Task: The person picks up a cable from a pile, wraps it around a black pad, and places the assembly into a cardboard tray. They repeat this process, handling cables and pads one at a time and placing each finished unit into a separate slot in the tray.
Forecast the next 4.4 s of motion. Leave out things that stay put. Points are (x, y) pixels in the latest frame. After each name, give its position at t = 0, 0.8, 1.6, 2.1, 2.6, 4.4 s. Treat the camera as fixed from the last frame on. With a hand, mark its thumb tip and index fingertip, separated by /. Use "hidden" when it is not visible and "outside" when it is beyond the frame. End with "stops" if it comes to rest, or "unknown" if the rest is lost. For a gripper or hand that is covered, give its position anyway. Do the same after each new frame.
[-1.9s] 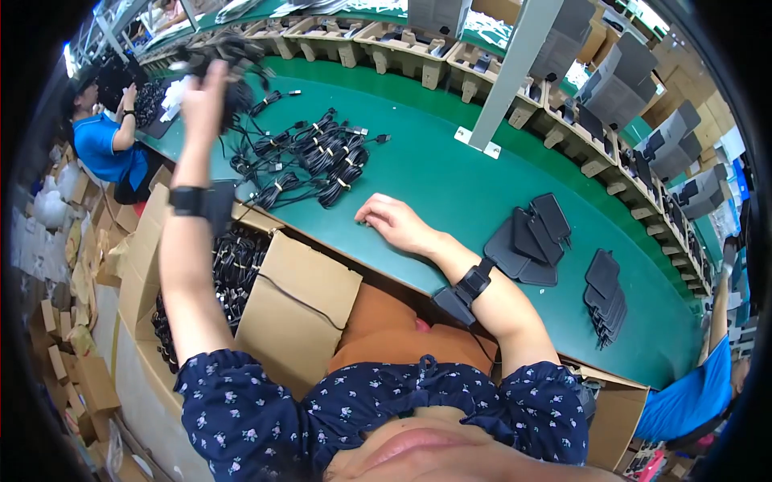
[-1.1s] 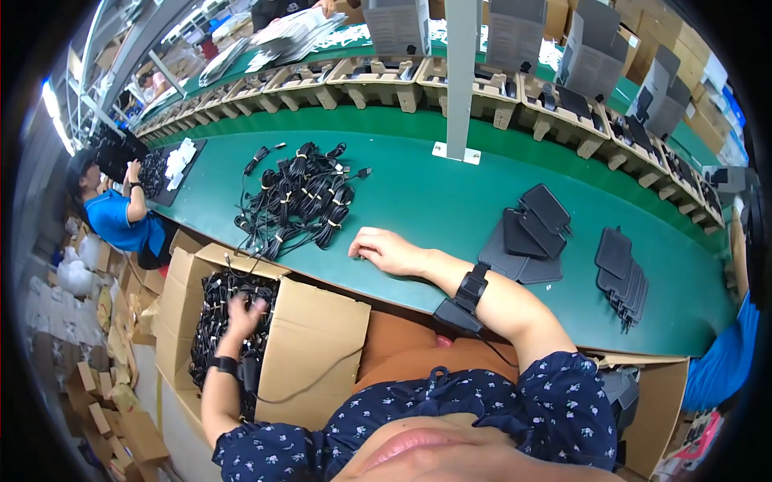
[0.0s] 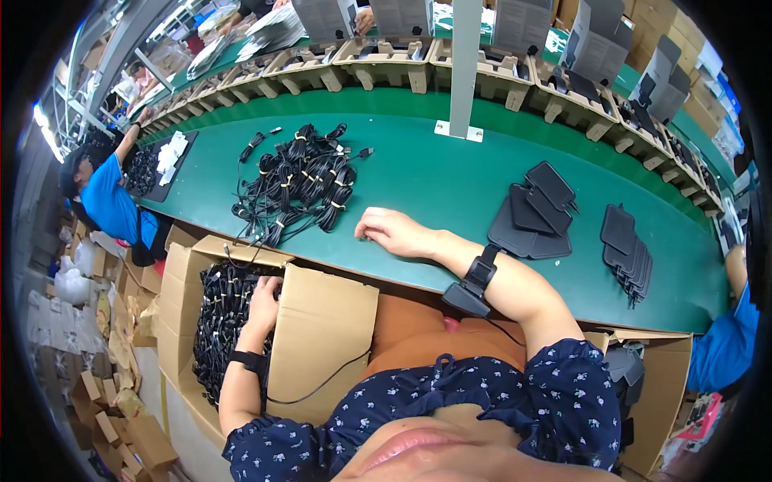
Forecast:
bunch of black cables: hidden (257, 305) (159, 192) (298, 156) (290, 171) hidden
black charging pad: (550, 184) (550, 184) (550, 184) (550, 184) (550, 184) (561, 71)
left hand: (291, 293)/(285, 281) (290, 295)/(284, 285) (137, 181)/(128, 180) (321, 152)/(295, 126) (306, 198)/(295, 168) (461, 195)/(465, 178)
right hand: (370, 234)/(362, 235) (366, 235)/(361, 237) (369, 234)/(362, 236) (368, 238)/(362, 239) (368, 235)/(361, 238) (572, 77)/(577, 74)

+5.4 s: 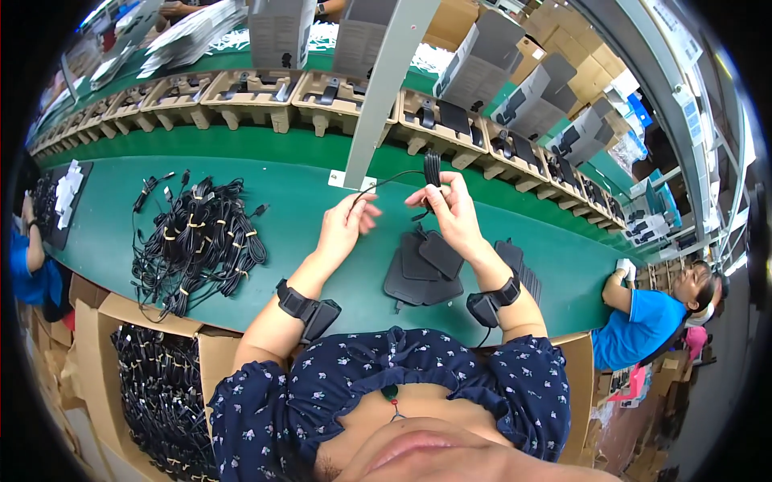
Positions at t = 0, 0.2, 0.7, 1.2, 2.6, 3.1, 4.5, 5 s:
coiled black USB cable: (432, 172) (388, 201) (413, 256) hidden hidden hidden hidden hidden
coiled black USB cable: hidden hidden hidden hidden hidden hidden (336, 197) (413, 205)
left hand: (371, 207)/(373, 195) (386, 210)/(408, 208) (408, 239)/(418, 247) (360, 211)/(363, 211) (371, 215)/(374, 215) (370, 215)/(374, 215) (389, 206)/(386, 196) (388, 209)/(381, 185)
right hand: (429, 190)/(427, 182) (391, 223)/(396, 199) (426, 265)/(411, 235) (530, 116)/(536, 121) (514, 152)/(514, 145) (445, 278)/(450, 236) (339, 210)/(343, 187) (416, 215)/(414, 210)

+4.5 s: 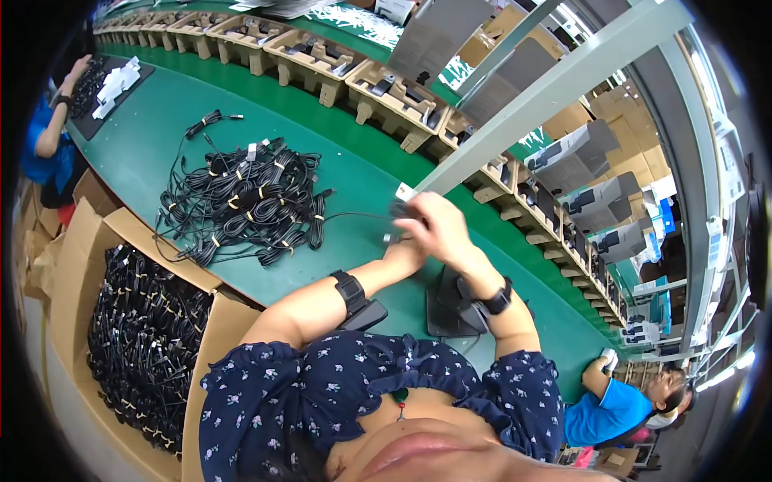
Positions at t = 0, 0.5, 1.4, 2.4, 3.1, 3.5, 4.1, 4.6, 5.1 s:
black charging pad: hidden (467, 287) (467, 287) (467, 287) (467, 287) (467, 287) (466, 283) (538, 217) (526, 176)
coiled black USB cable: (402, 212) (467, 245) (528, 198) hidden hidden hidden hidden hidden hidden
left hand: (431, 237)/(430, 226) (439, 241)/(443, 216) (424, 231)/(429, 235) (424, 242)/(428, 243) (422, 246)/(426, 245) (421, 237)/(425, 235) (418, 235)/(423, 233) (420, 237)/(425, 236) (420, 243)/(425, 242)
right hand: (401, 225)/(412, 205) (467, 255)/(465, 250) (526, 205)/(529, 200) (530, 172)/(537, 175) (530, 187)/(532, 186) (531, 201)/(537, 193) (464, 314)/(469, 275) (563, 207)/(560, 200) (533, 157)/(527, 154)

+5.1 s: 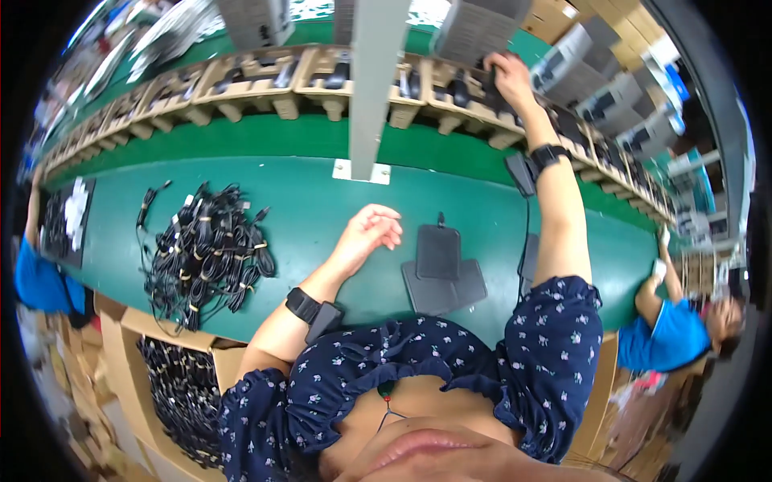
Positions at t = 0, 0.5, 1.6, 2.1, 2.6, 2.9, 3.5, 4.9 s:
black charging pad: (498, 89) (494, 89) (515, 96) stops
coiled black USB cable: hidden hidden hidden (301, 203) (417, 184) (414, 196) (389, 238) hidden
left hand: (389, 219)/(395, 214) (400, 216)/(407, 212) (412, 206)/(413, 197) (402, 206)/(411, 201) (383, 202)/(353, 168) (383, 197)/(388, 178) (399, 222)/(409, 232) (380, 217)/(388, 210)
right hand: (498, 65)/(488, 63) (507, 83)/(502, 78) (220, 289)/(194, 279) (300, 221)/(295, 197) (416, 194)/(414, 178) (408, 203)/(404, 189) (400, 242)/(389, 208) (474, 80)/(476, 78)

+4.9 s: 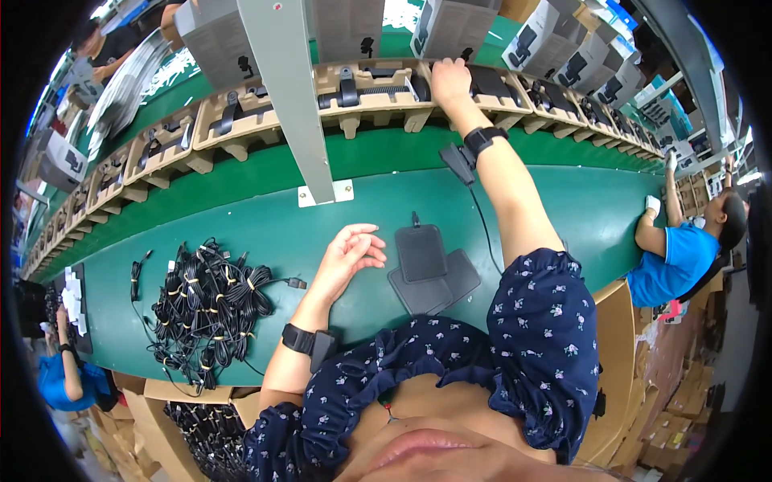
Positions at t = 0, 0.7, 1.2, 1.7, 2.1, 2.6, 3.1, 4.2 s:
black charging pad: (421, 253) (419, 255) (437, 120) (411, 65) (410, 87) stops
left hand: (369, 239)/(377, 228) (368, 229)/(376, 219) (372, 227)/(378, 219) (370, 233)/(378, 224) (377, 229)/(384, 222) (374, 227)/(381, 218) (391, 220)/(398, 210) (385, 227)/(392, 229)
right hand: (441, 72)/(442, 69) (424, 275)/(398, 226) (450, 100)/(448, 89) (419, 48)/(418, 39) (400, 113)/(402, 102) (244, 289)/(211, 299) (283, 235)/(268, 220) (393, 248)/(374, 222)

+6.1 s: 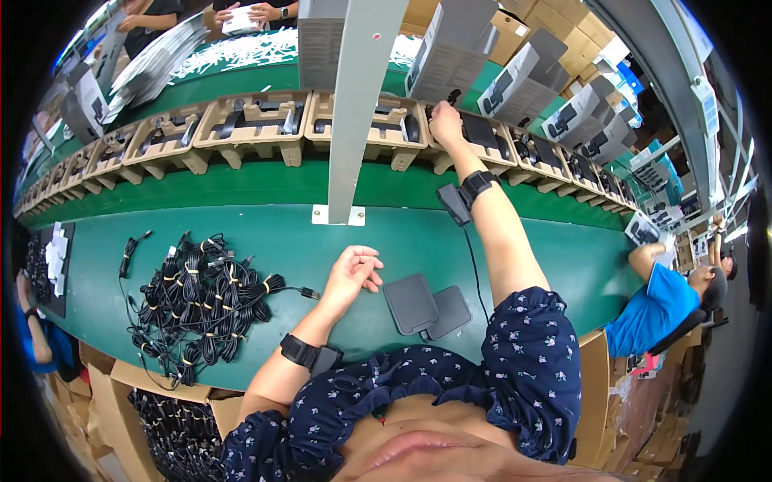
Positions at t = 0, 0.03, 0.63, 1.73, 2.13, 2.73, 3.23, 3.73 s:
black charging pad: (411, 302) (411, 302) (411, 302) (411, 302) (411, 302) (411, 302) (401, 296) (439, 125)
right hand: (436, 114)/(438, 106) (437, 113)/(438, 105) (427, 111)/(428, 107) (446, 127)/(451, 121) (449, 133)/(443, 121) (446, 167)/(447, 148) (401, 297)/(415, 257) (445, 117)/(457, 111)

